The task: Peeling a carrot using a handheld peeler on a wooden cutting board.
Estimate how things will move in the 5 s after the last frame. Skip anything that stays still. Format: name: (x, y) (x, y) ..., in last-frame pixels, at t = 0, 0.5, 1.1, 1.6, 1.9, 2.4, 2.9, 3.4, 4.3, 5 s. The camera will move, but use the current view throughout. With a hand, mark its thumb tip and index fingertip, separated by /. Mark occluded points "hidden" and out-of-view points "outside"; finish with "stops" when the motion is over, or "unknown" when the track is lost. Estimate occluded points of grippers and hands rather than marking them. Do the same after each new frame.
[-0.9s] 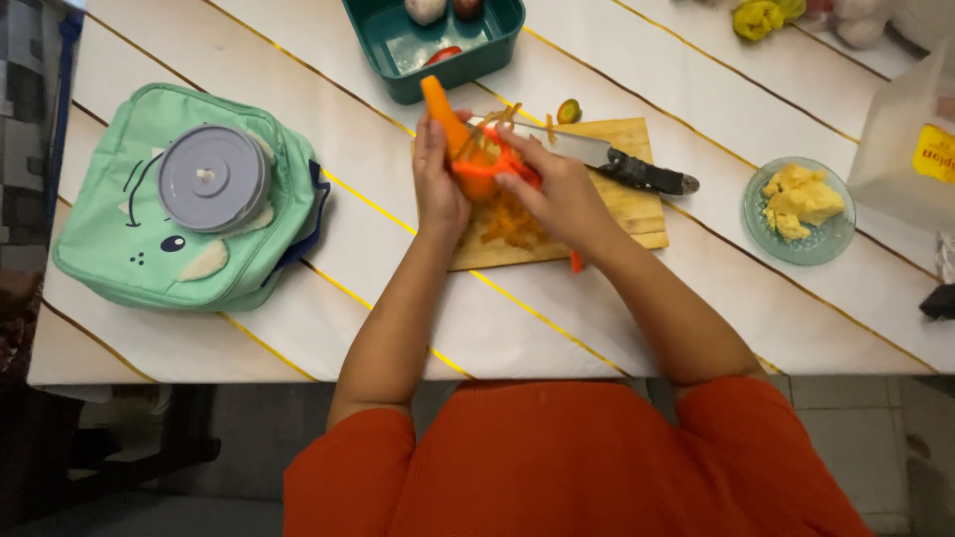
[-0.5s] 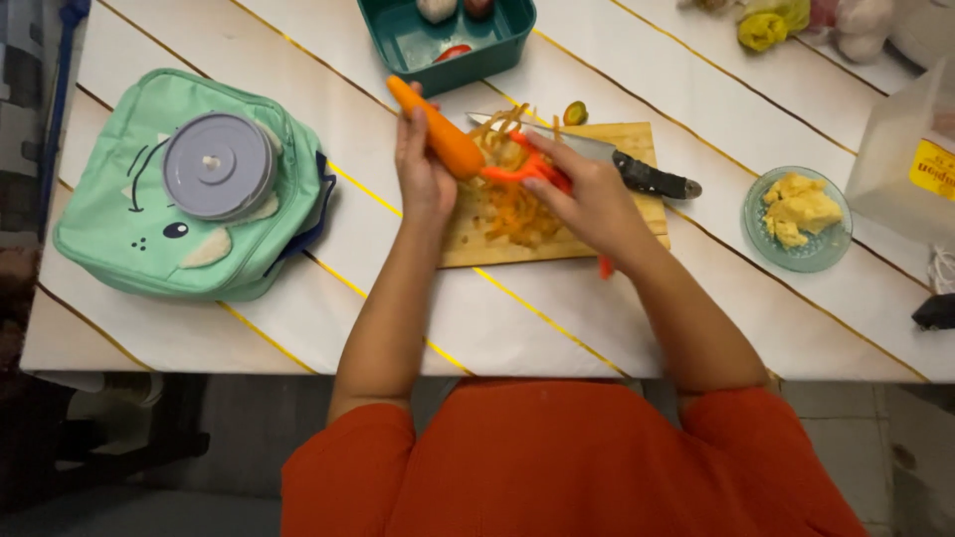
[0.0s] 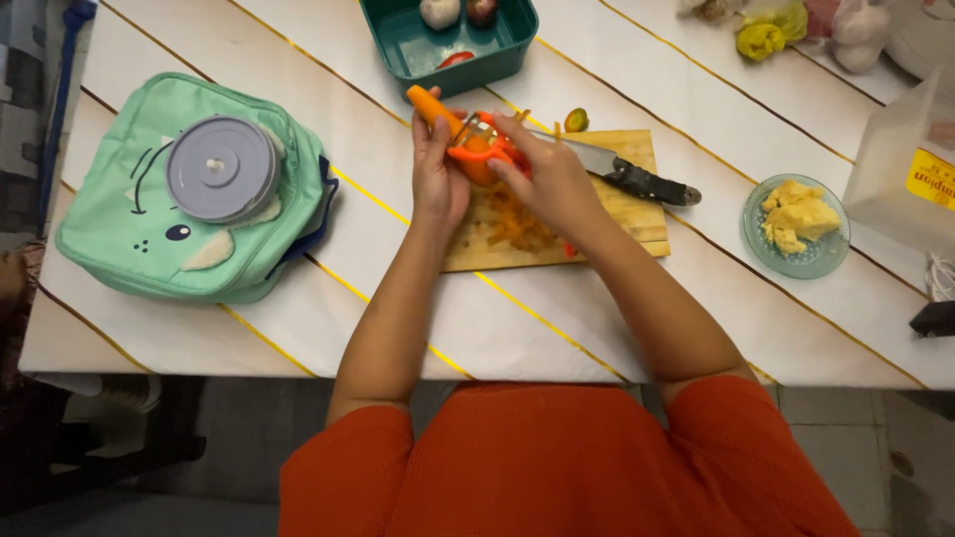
orange carrot: (451, 131) (428, 133) (436, 138) (403, 135) (427, 129) (436, 120) (455, 130) (459, 141) (424, 122) (456, 131)
orange-red Y-shaped peeler: (504, 158) (558, 195) (492, 182) (533, 214) (496, 185) (513, 171) (512, 184) (507, 183) (515, 203) (520, 184)
left hand: (439, 119)/(432, 93) (393, 112)/(394, 94) (409, 122)/(425, 107) (369, 118)/(374, 103) (406, 121)/(403, 109) (424, 114)/(415, 95) (444, 118)/(435, 94) (435, 126)/(460, 108) (405, 115)/(404, 93) (436, 123)/(446, 111)
right hand: (493, 166)/(491, 117) (548, 200)/(540, 166) (482, 195)/(480, 144) (524, 221)/(520, 178) (486, 200)/(485, 147) (498, 184)/(501, 128) (503, 197)/(506, 149) (487, 204)/(502, 143) (508, 209)/(507, 167) (507, 193)/(512, 150)

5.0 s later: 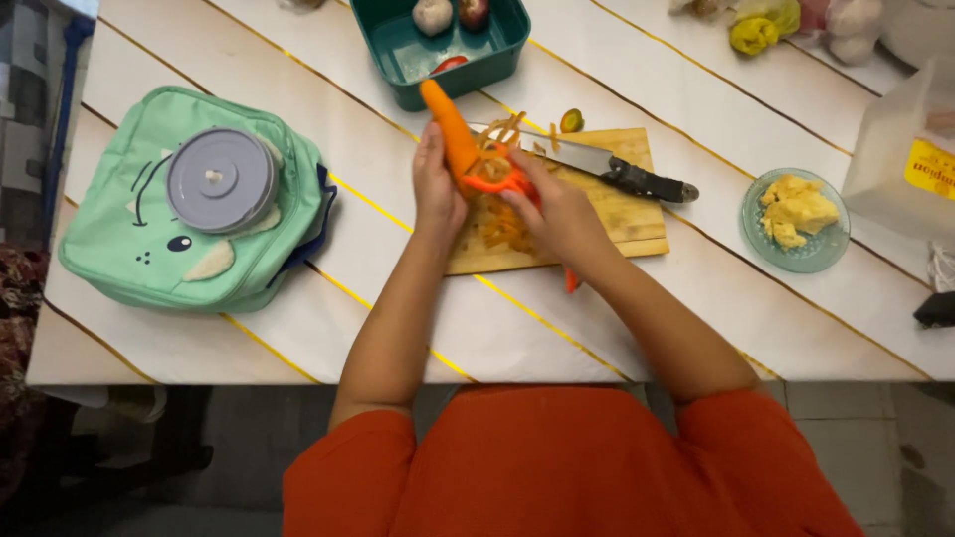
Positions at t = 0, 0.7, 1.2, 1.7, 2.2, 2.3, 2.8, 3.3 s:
orange carrot: (452, 134) (423, 150) (418, 153) (427, 151) (418, 153) (427, 153) (410, 158) (476, 183)
orange-red Y-shaped peeler: (516, 185) (516, 212) (498, 211) (521, 207) (597, 157) (576, 197) (583, 200) (584, 194)
left hand: (432, 127)/(442, 115) (391, 131)/(400, 119) (392, 127)/(404, 123) (399, 122)/(403, 106) (430, 144)/(422, 119) (436, 143)/(425, 108) (406, 146)/(423, 131) (484, 209)/(444, 142)
right hand: (503, 195)/(508, 152) (510, 223)/(507, 184) (491, 218)/(490, 173) (513, 214)/(510, 171) (577, 181)/(571, 136) (569, 193)/(556, 153) (580, 210)/(563, 171) (577, 213)/(567, 164)

